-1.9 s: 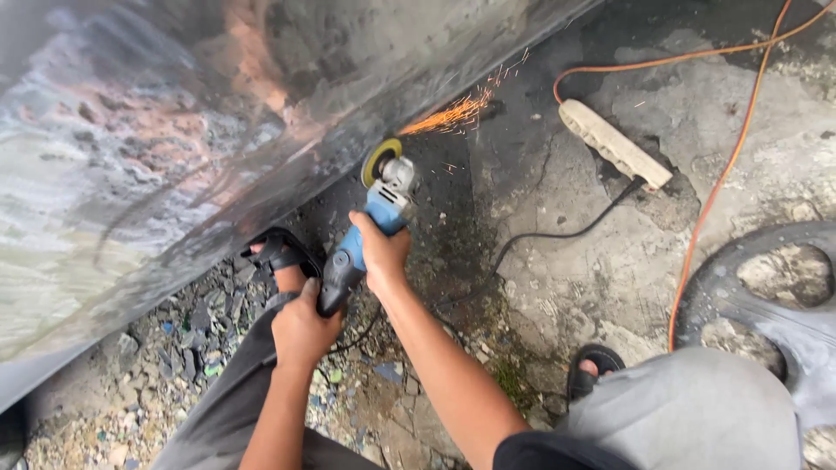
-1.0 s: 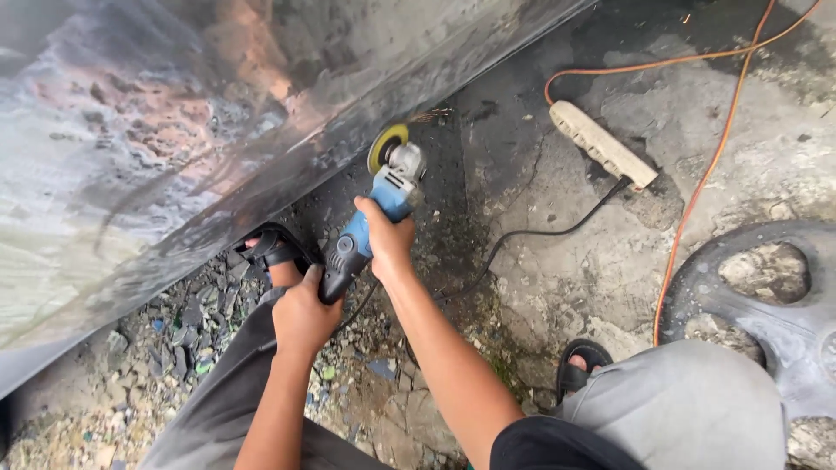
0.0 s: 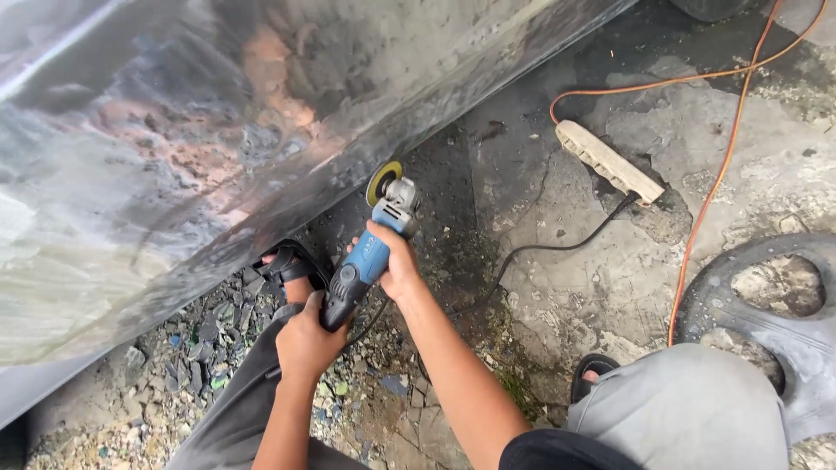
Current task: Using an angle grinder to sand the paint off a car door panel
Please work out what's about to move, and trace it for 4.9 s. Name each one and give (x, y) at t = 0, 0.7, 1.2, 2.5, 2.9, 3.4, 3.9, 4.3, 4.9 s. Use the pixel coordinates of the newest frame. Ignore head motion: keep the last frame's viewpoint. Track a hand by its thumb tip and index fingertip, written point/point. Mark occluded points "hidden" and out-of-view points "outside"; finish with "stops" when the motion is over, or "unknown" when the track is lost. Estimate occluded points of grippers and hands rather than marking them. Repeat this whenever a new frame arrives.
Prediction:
blue angle grinder with yellow disc: (374, 244) (363, 245) (366, 247) (362, 246) (342, 253) (351, 244) (353, 245) (364, 230) (371, 234)
left hand: (346, 317)/(326, 295) (328, 327)/(311, 304) (334, 326)/(319, 306) (327, 324)/(312, 303) (312, 336)/(292, 308) (320, 309)/(292, 291) (324, 308)/(300, 292) (330, 297)/(305, 282) (341, 296)/(314, 282)
right hand: (363, 221)/(368, 228) (348, 235)/(361, 230) (342, 229)/(366, 232) (353, 230)/(364, 236) (332, 245)/(343, 250) (342, 228)/(354, 232) (340, 226)/(356, 235) (353, 212)/(367, 221) (361, 214)/(377, 223)

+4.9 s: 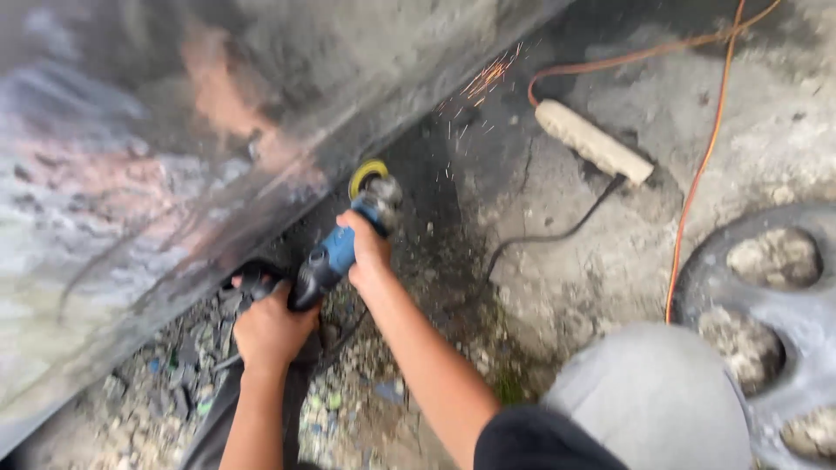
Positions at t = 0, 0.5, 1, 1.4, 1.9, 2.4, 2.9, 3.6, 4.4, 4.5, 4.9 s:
blue angle grinder with yellow disc: (347, 238) (352, 230) (340, 243) (346, 240) (341, 246) (345, 241) (333, 253) (345, 236) (352, 233) (354, 232) (374, 239)
left hand: (323, 309)/(292, 296) (328, 302)/(297, 297) (323, 313)/(297, 313) (327, 314)/(293, 307) (329, 317)/(297, 315) (332, 309)/(299, 311) (319, 324)/(285, 309) (327, 309)/(295, 305) (337, 305)/(309, 300) (336, 306)/(307, 301) (368, 313)/(333, 305)
right hand: (334, 218)/(353, 224) (335, 211)/(357, 217) (326, 227)/(345, 229) (329, 224)/(349, 227) (326, 226)/(347, 229) (330, 221)/(352, 226) (321, 237)/(332, 236) (326, 221)/(350, 224) (339, 215)/(351, 219) (342, 214)/(354, 221) (357, 224)/(368, 227)

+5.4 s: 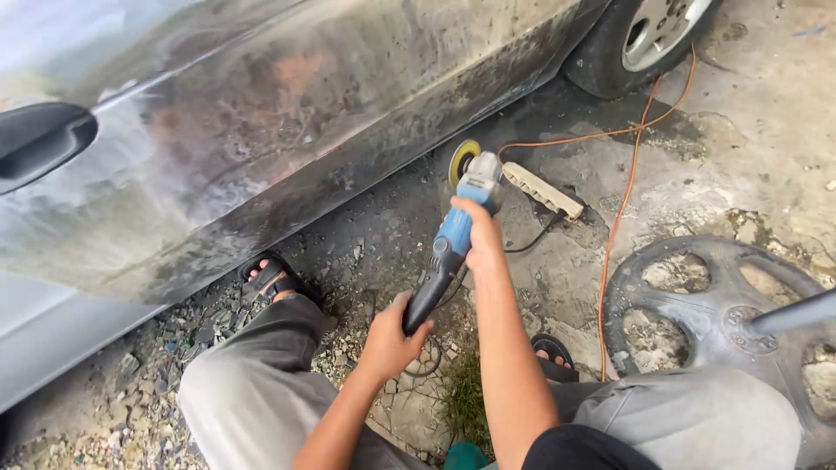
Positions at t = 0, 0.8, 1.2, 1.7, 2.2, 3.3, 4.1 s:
blue angle grinder with yellow disc: (458, 225) (416, 188) (505, 206) (536, 193) (533, 190) (303, 187) (426, 147)
bare metal car door: (294, 104) (294, 104) (294, 104) (293, 83) (280, 83) (288, 78) (288, 78)
left hand: (432, 323)/(418, 298) (403, 299)/(395, 273) (288, 201)/(254, 169) outside/(13, 141) outside/(15, 178) (318, 196)/(323, 174) (434, 135)/(441, 120)
right hand: (449, 201)/(461, 210) (389, 213)/(408, 201) (489, 219)/(483, 197) (521, 205)/(510, 191) (520, 199)/(509, 188) (297, 219)/(306, 194) (450, 229)/(463, 229)

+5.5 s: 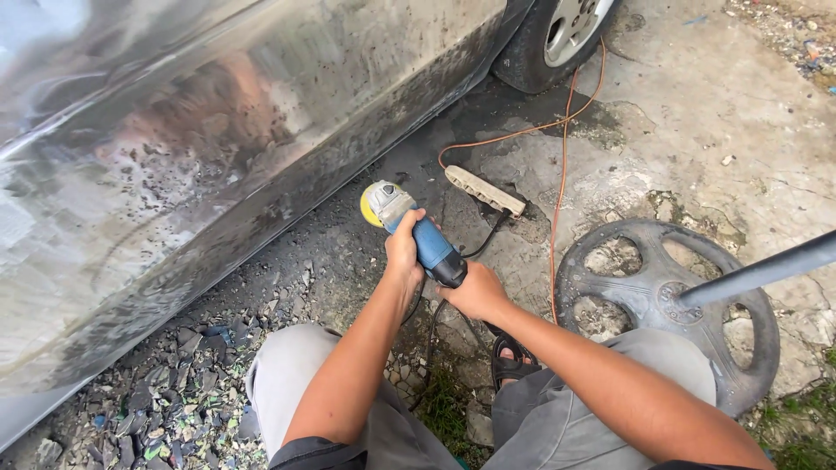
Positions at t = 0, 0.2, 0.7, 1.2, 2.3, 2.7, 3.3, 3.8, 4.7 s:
blue angle grinder with yellow disc: (414, 232) (408, 228) (255, 171) (108, 133) (114, 167) (89, 161) (37, 152) outside outside
left hand: (428, 209)/(427, 219) (426, 206)/(422, 214) (275, 157)/(260, 155) (67, 150)/(95, 109) (112, 186)/(114, 161) (77, 178)/(82, 153) outside/(1, 168) outside outside
right hand: (439, 289)/(451, 280) (432, 289)/(445, 283) (338, 235)/(345, 220) (257, 181)/(256, 165) (250, 210)/(244, 191) (235, 198)/(227, 178) (216, 183)/(216, 156) (185, 176)/(182, 148) (161, 156)/(151, 130)

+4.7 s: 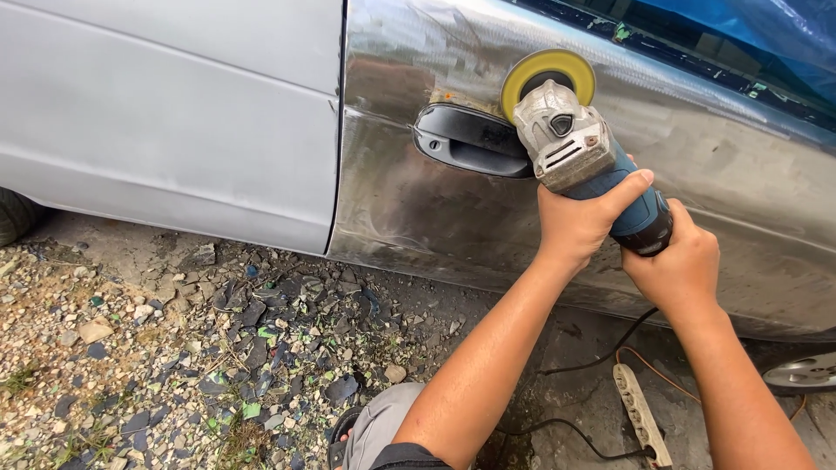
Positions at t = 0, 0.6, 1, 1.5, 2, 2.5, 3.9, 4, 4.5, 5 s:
blue angle grinder with yellow disc: (584, 157) (575, 147) (573, 148) (552, 140) (537, 132) (508, 123) (623, 171) (620, 174) (596, 179) (576, 171)
left hand: (645, 172)/(628, 165) (638, 158)/(618, 151) (637, 159)/(616, 150) (616, 143)/(595, 135) (600, 134)/(580, 126) (568, 123)/(550, 113) (684, 192)/(650, 186) (682, 191)/(657, 191) (653, 188)/(636, 190) (632, 177)/(615, 172)
right hand: (632, 241)/(650, 228) (634, 232)/(646, 211) (634, 233)/(646, 211) (622, 220)/(634, 201) (611, 210)/(623, 189) (592, 196)/(605, 177) (628, 267)/(647, 258) (631, 267)/(653, 256) (621, 267)/(642, 252) (622, 251)/(642, 225)

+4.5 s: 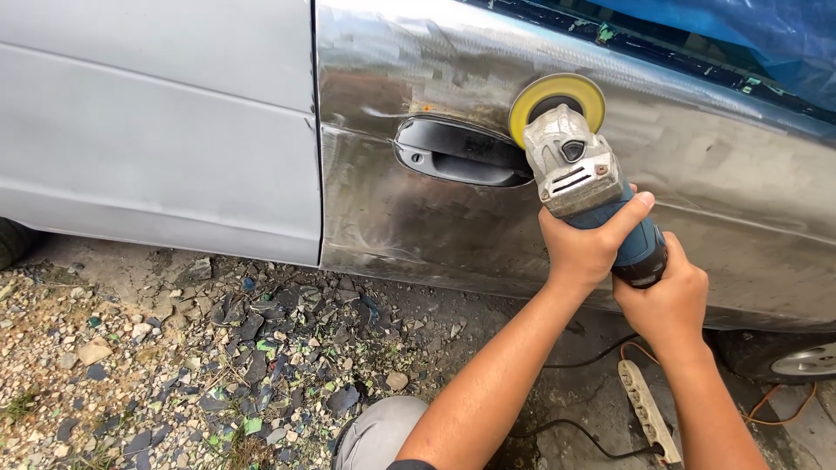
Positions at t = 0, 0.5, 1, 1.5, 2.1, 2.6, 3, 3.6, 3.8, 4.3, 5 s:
blue angle grinder with yellow disc: (588, 183) (567, 175) (486, 149) (566, 160) (612, 186) (593, 183) (572, 168) (597, 178) (564, 168) (570, 178) (558, 168)
left hand: (646, 193)/(628, 195) (622, 183)/(605, 177) (534, 153)/(517, 128) (630, 170)/(611, 167) (674, 199)/(636, 193) (651, 192)/(622, 198) (628, 177)/(610, 178) (652, 193)/(628, 197) (621, 179)/(604, 176) (626, 189)/(610, 185) (613, 180)/(599, 178)
right hand: (618, 271)/(640, 255) (619, 254)/(639, 226) (584, 209)/(589, 174) (605, 254)/(625, 236) (618, 283)/(636, 272) (619, 275)/(632, 255) (610, 260)/(621, 241) (620, 271)/(639, 256) (601, 259)/(618, 243) (604, 268)/(624, 246) (598, 257)/(615, 242)

